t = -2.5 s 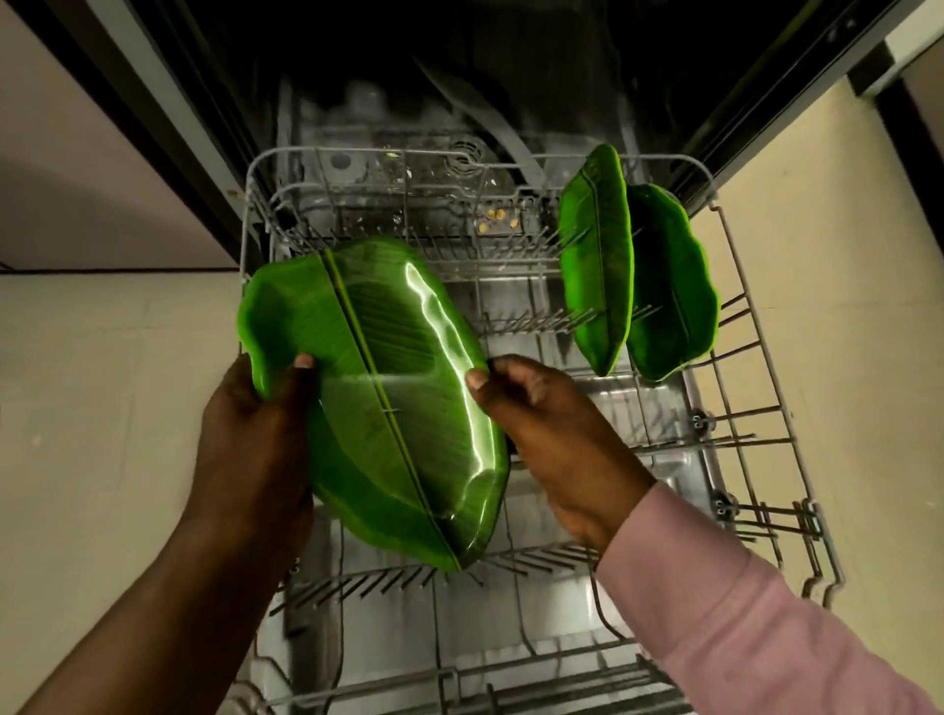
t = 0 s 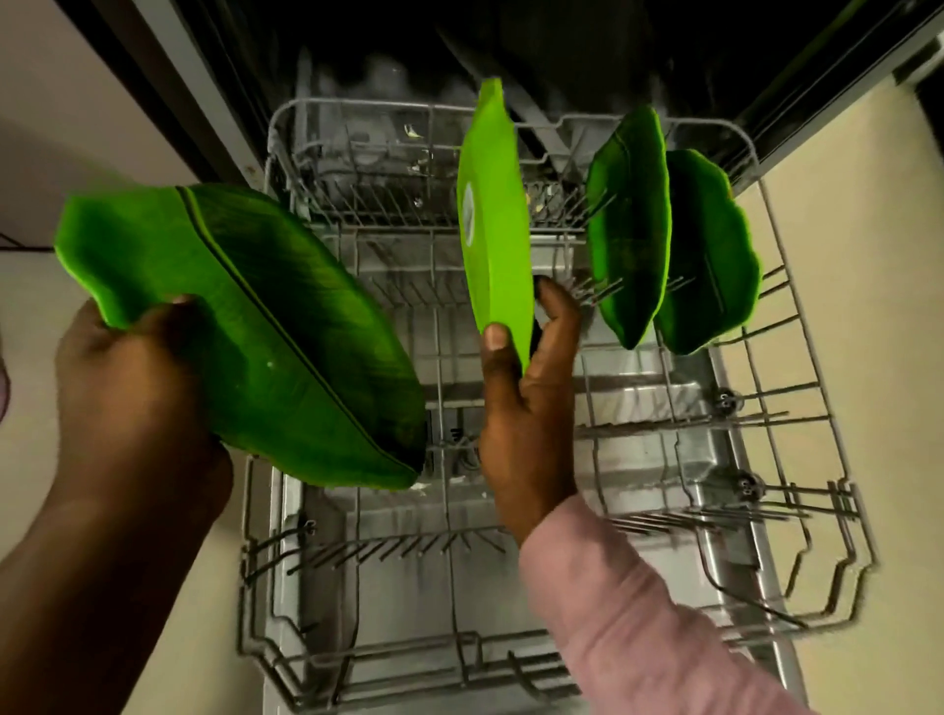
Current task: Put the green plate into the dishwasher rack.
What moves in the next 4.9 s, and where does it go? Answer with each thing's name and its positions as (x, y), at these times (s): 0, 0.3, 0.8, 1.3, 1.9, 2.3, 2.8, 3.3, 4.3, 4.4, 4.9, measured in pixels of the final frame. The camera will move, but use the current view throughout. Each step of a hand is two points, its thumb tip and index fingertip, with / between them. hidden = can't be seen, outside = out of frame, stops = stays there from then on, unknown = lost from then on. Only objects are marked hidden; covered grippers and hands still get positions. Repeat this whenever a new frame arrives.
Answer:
green leaf-shaped tray: hidden hidden hidden (398, 155) (411, 200) (412, 109) (412, 109) hidden hidden hidden hidden
right hand: (499, 323)/(529, 276) (478, 300)/(489, 277) (380, 401)/(411, 289) (411, 276)/(421, 235) (457, 306)/(469, 268) (407, 379)/(426, 273) unknown

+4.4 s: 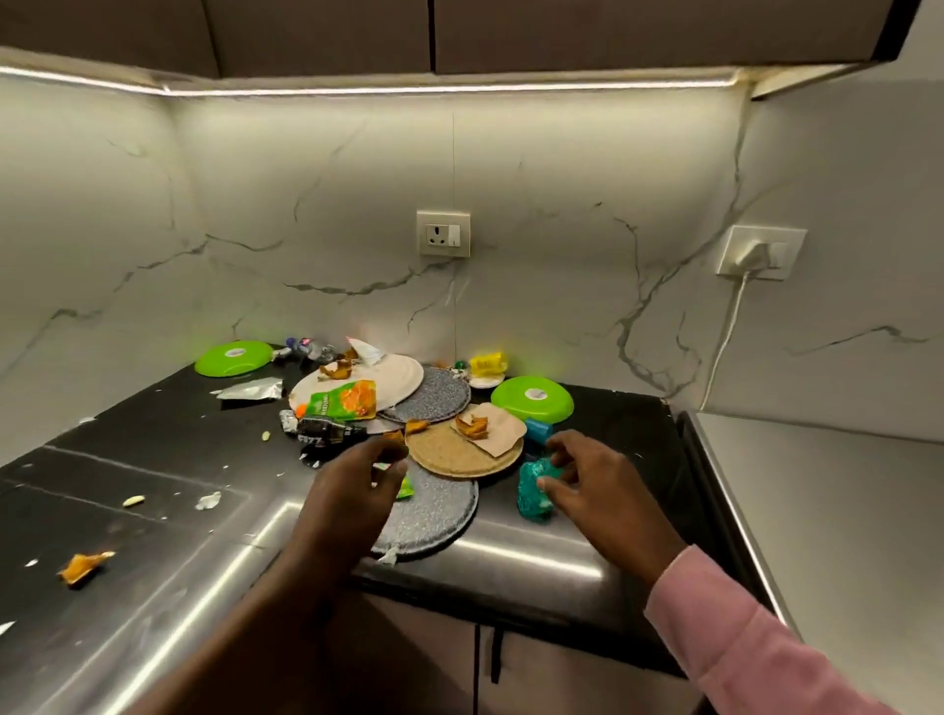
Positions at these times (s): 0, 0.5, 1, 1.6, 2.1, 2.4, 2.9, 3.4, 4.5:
round green plate: (533, 398) (533, 398) (534, 406) (518, 344) (354, 388) (235, 401) (178, 416) (170, 432) (195, 481)
round green plate: (234, 358) (234, 358) (234, 358) (234, 358) (234, 358) (234, 358) (234, 358) (236, 359) (327, 420)
left hand: (406, 464)/(412, 448) (485, 376)/(477, 381) (518, 385)/(499, 392) (467, 334)/(501, 363) (304, 385)/(317, 380) (175, 399)/(185, 393) (124, 415)/(136, 413) (121, 430)/(133, 425) (117, 473)/(135, 465)
right hand: (536, 486)/(539, 451) (545, 394)/(567, 400) (542, 395)/(562, 404) (526, 348)/(526, 338) (405, 357)/(400, 345) (323, 366)/(320, 353) (248, 365)/(251, 340) (220, 378)/(210, 351) (340, 405)/(335, 403)

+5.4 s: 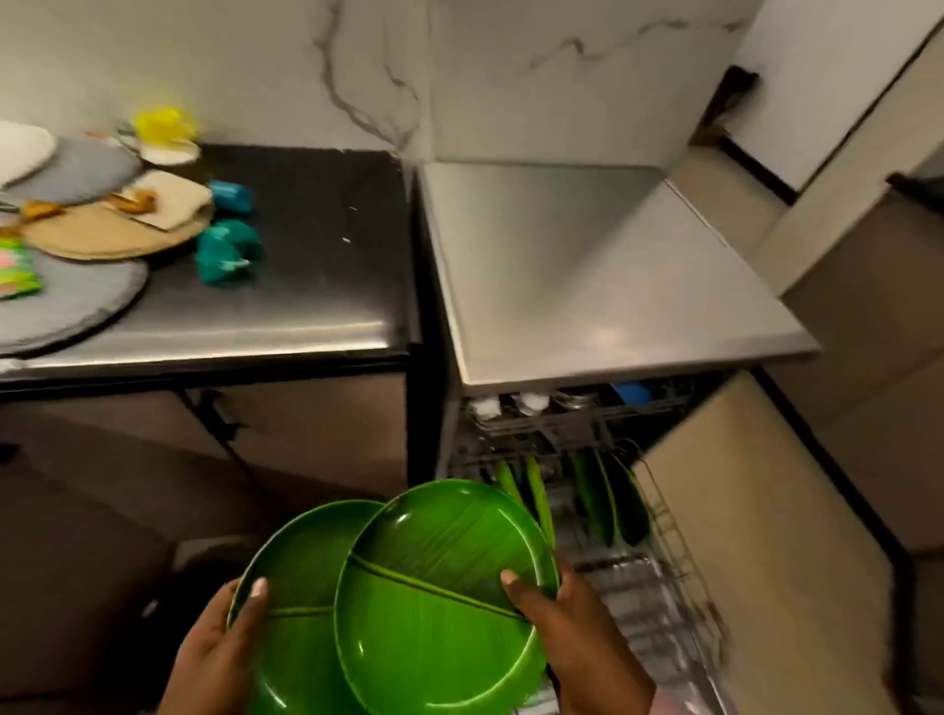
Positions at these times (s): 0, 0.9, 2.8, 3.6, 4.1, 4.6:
round green plate: (302, 612) hidden hidden (515, 521) (515, 521) hidden
round green plate: (445, 601) hidden hidden (654, 499) (654, 499) hidden

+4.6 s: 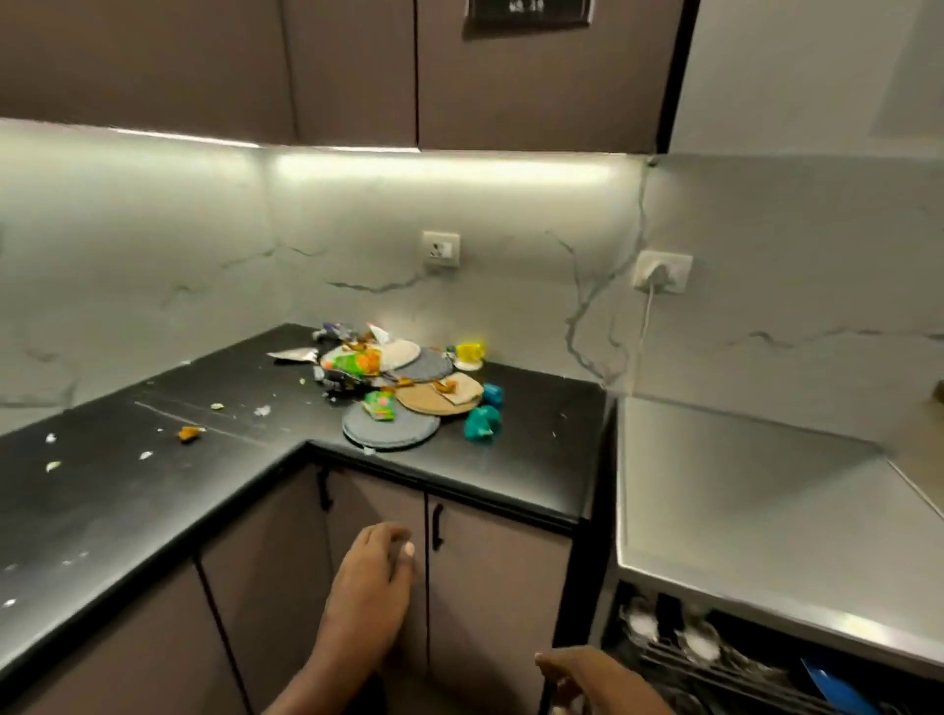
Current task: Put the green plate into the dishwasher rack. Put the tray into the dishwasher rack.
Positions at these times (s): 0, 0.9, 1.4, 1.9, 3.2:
gray speckled plate: (391, 422) (391, 422) (385, 422) (383, 344) (342, 347)
tan speckled plate: (438, 395) (438, 395) (438, 395) hidden (476, 314)
left hand: (409, 547)/(414, 536) (304, 392)/(310, 393) (328, 380)/(331, 382) (360, 365)/(347, 328) (311, 333)/(318, 329)
right hand: outside/(508, 676) (428, 460)/(403, 421) (422, 419)/(409, 418) (418, 332)/(413, 324) (489, 305)/(484, 300)

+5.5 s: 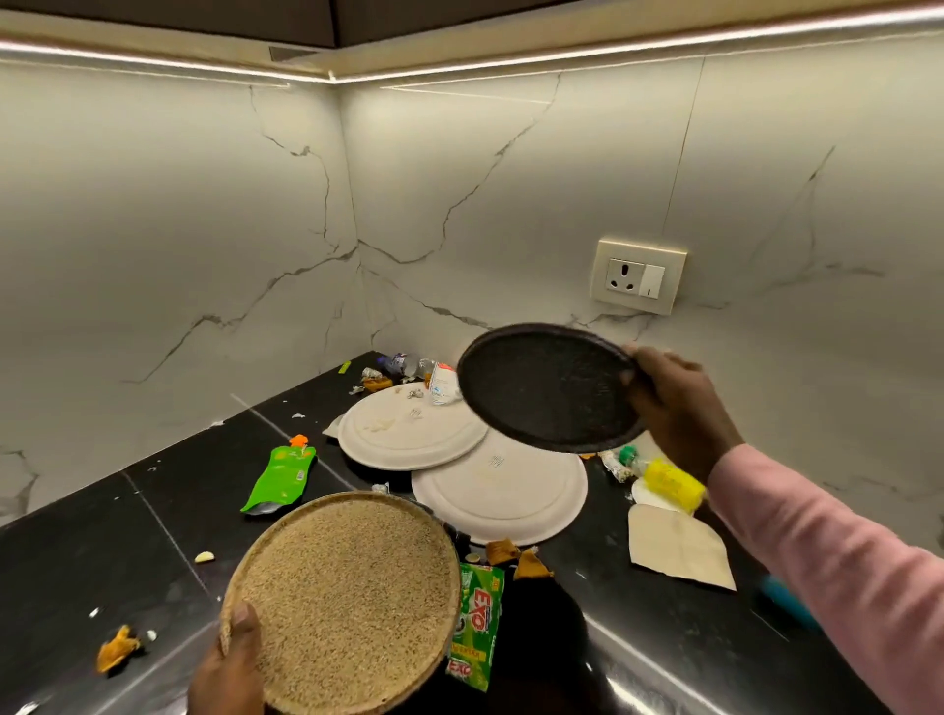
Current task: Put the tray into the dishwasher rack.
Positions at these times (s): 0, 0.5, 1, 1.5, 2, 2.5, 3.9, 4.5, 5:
tan speckled plate: hidden (404, 585) (344, 565) outside hidden hidden hidden hidden hidden
gray speckled plate: (555, 386) (534, 542) (457, 660) outside hidden hidden hidden hidden hidden
right hand: (630, 371)/(621, 369) (625, 487)/(606, 495) (573, 597)/(565, 601) outside unknown

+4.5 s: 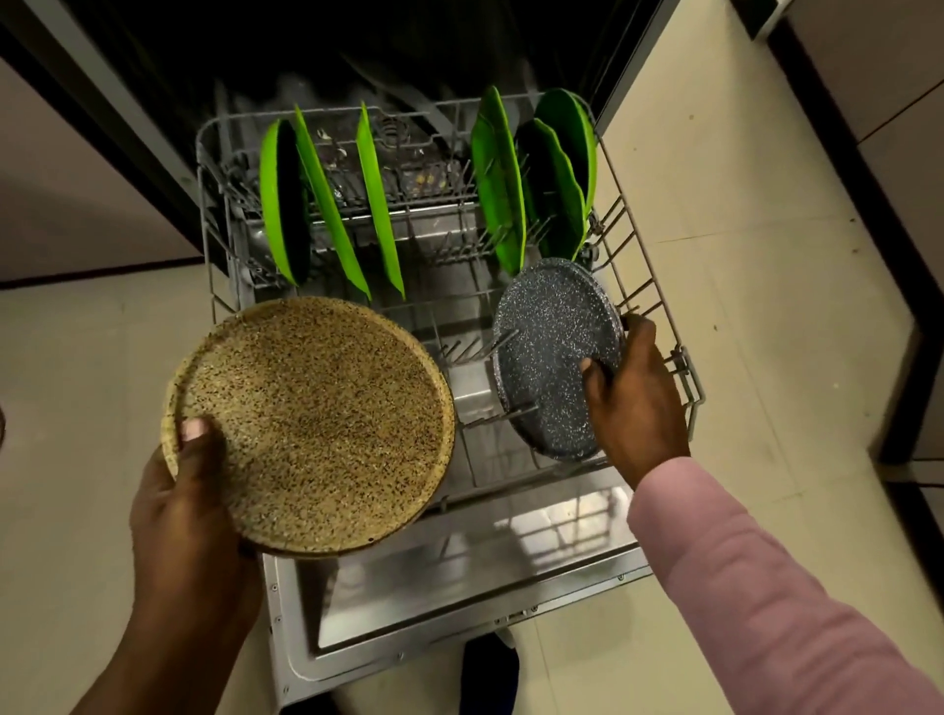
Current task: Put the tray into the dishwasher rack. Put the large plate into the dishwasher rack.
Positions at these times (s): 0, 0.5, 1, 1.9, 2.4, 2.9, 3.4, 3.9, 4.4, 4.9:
gray speckled plate: hidden hidden (211, 411) (285, 408) (331, 382) (304, 405) hidden hidden hidden hidden
tan speckled plate: (310, 426) (288, 424) (454, 316) (472, 382) (475, 383) (452, 396) (452, 396) hidden hidden hidden
gray speckled plate: (559, 358) (571, 343) (571, 343) (571, 343) (571, 343) (571, 343) (571, 343) hidden hidden hidden
left hand: (196, 425)/(207, 398) (190, 413)/(197, 397) (87, 395)/(111, 392) (261, 407)/(239, 359) (378, 388)/(323, 376) (197, 420)/(227, 429) unknown
right hand: (589, 359)/(617, 328) (370, 535)/(350, 475) (514, 392)/(526, 392) (502, 416)/(539, 391) (525, 402)/(559, 361) (526, 390)/(564, 319) unknown

